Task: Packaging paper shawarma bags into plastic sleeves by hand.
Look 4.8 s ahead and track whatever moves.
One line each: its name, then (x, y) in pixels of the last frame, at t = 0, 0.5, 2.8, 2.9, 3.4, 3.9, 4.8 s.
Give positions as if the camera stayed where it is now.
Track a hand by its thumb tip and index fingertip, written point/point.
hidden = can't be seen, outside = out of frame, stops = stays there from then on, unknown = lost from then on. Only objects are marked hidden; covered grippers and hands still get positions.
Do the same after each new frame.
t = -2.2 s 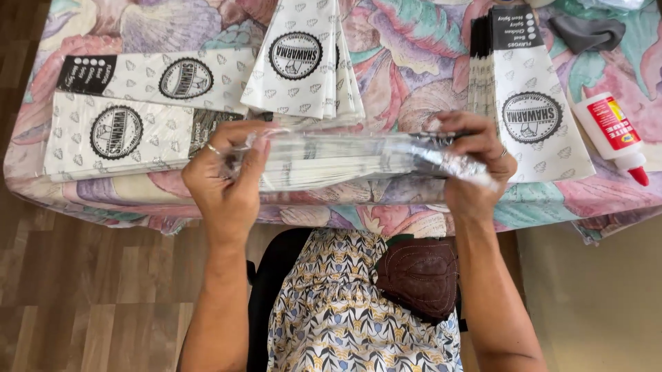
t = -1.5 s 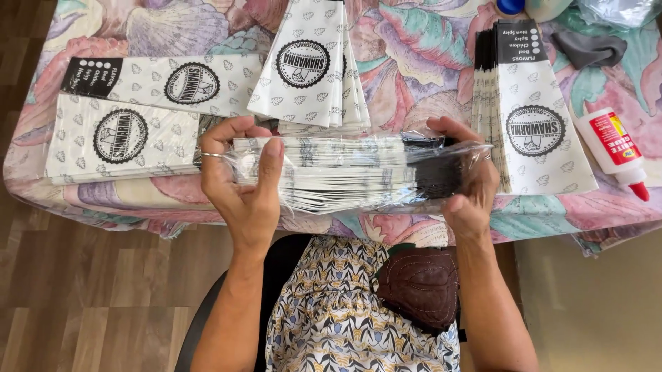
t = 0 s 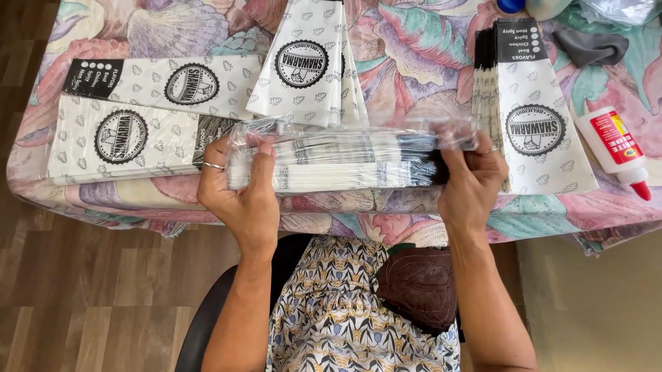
clear plastic sleeve with shawarma bags: (346, 159) (353, 152) (418, 65) stops
stack of paper shawarma bags: (307, 54) (307, 54) (307, 42) (309, 39) (308, 48) (319, 21) (327, 52)
left hand: (262, 144)/(251, 144) (253, 122)/(251, 135) (304, 1)/outside (306, 8)/outside (315, 26)/(313, 11) unknown
right hand: (442, 130)/(440, 128) (496, 126)/(524, 112) (392, 76)/(405, 33) (351, 60)/(362, 48) (310, 55)/(355, 32) (319, 33)/outside (318, 98)/(322, 69)

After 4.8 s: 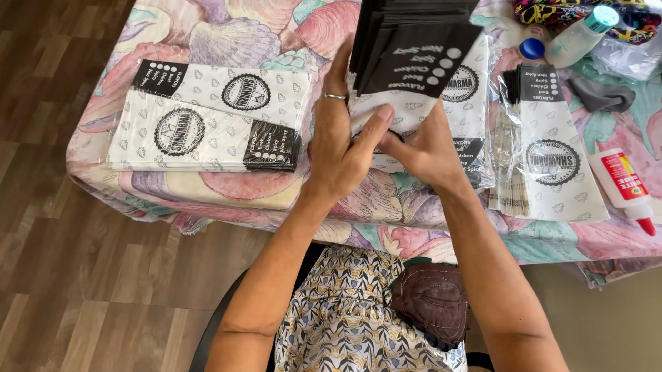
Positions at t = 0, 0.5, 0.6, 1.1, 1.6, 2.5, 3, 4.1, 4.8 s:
stack of paper shawarma bags: (398, 88) (402, 85) (402, 84) (398, 92) (415, 114) (402, 128) (378, 146) (393, 127) (394, 124)
left hand: (385, 105)/(339, 38) (385, 105)/(350, 37) (382, 99)/(350, 39) (374, 105)/(343, 54) (400, 145)/(358, 77) (386, 153)/(373, 127) (363, 147)/(352, 139) (392, 144)/(382, 108) (389, 141)/(383, 105)
right hand: (379, 125)/(385, 101) (373, 136)/(389, 93) (375, 120)/(379, 93) (385, 121)/(386, 85) (400, 133)/(412, 122) (404, 145)/(420, 117) (396, 159)/(400, 136) (394, 159)/(401, 116) (394, 157)/(404, 117)

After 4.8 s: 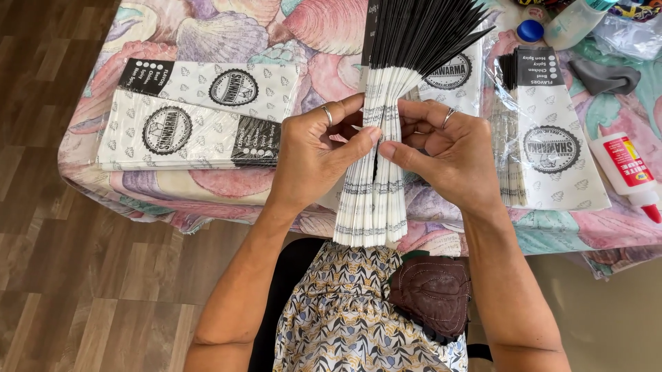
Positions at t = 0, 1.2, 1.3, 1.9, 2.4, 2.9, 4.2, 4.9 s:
stack of paper shawarma bags: (383, 116) (368, 110) (370, 108) (399, 104) (373, 85) (390, 92) (359, 199) (640, 288)
left hand: (376, 134)/(370, 96) (326, 96)/(346, 89) (367, 112)/(349, 85) (366, 111)/(330, 41) (375, 101)/(315, 22) (372, 105)/(326, 40) (332, 157)/(314, 148) (509, 174)/(538, 133)
right hand: (384, 150)/(394, 107) (398, 124)/(391, 99) (395, 120)/(393, 89) (371, 133)/(366, 98) (369, 108)/(419, 35) (371, 109)/(382, 91) (453, 288)/(415, 238) (542, 332)/(569, 321)

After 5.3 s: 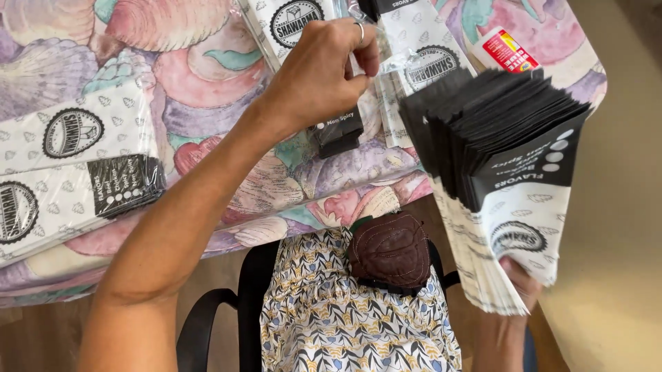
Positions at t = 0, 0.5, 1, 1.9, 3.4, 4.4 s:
clear plastic sleeve with shawarma bags: (316, 52) (311, 53) (303, 54) (311, 51) (266, 86) (243, 108)
stack of paper shawarma bags: (499, 191) (427, 164) (402, 181) (419, 160) (378, 145) (350, 114)
left hand: (363, 77)/(375, 75) (365, 47)/(378, 34) (372, 40)/(369, 20) (394, 77)/(406, 78) (322, 149)/(323, 157) (357, 84)/(340, 79)
right hand: (475, 235)/(492, 215) (456, 229)/(487, 214) (468, 260)/(484, 240) (441, 230)/(474, 220) (414, 205)/(443, 185) (394, 156)/(408, 144)

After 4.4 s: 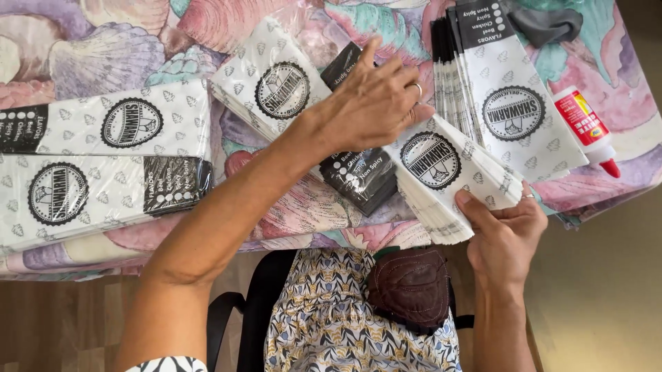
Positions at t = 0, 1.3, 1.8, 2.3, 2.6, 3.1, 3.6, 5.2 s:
clear plastic sleeve with shawarma bags: (305, 116) (300, 110) (306, 109) (306, 106) (299, 105) (300, 109) (298, 110) (311, 35)
stack of paper shawarma bags: (419, 143) (407, 120) (408, 113) (386, 94) (388, 95) (386, 98) (378, 97) (385, 78)
left hand: (435, 115)/(411, 105) (372, 95)/(352, 39) (374, 89)/(337, 48) (379, 90)/(349, 46) (394, 100)/(398, 8) (391, 105)/(399, 39) (408, 102)/(405, 59) unknown
right hand: (459, 193)/(475, 183) (445, 169)/(476, 153) (447, 161)/(480, 143) (424, 138)/(453, 114) (430, 138)/(454, 115) (424, 142)/(446, 136) (414, 135)/(441, 110) (425, 10)/outside

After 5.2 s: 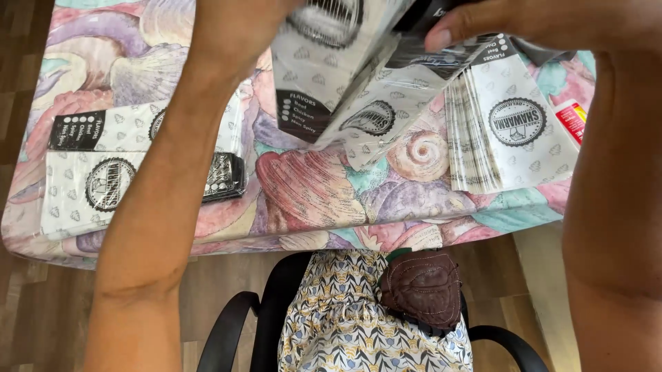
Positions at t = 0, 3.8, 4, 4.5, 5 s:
clear plastic sleeve with shawarma bags: (336, 52) (310, 85) (316, 95) (327, 117) (326, 116)
stack of paper shawarma bags: (398, 88) (373, 45) (324, 53) (328, 84) (325, 82)
right hand: (432, 32)/(476, 20) (406, 49)/(431, 53) (383, 69)/(439, 18) (338, 173)/(343, 101) (348, 92)/(349, 47)

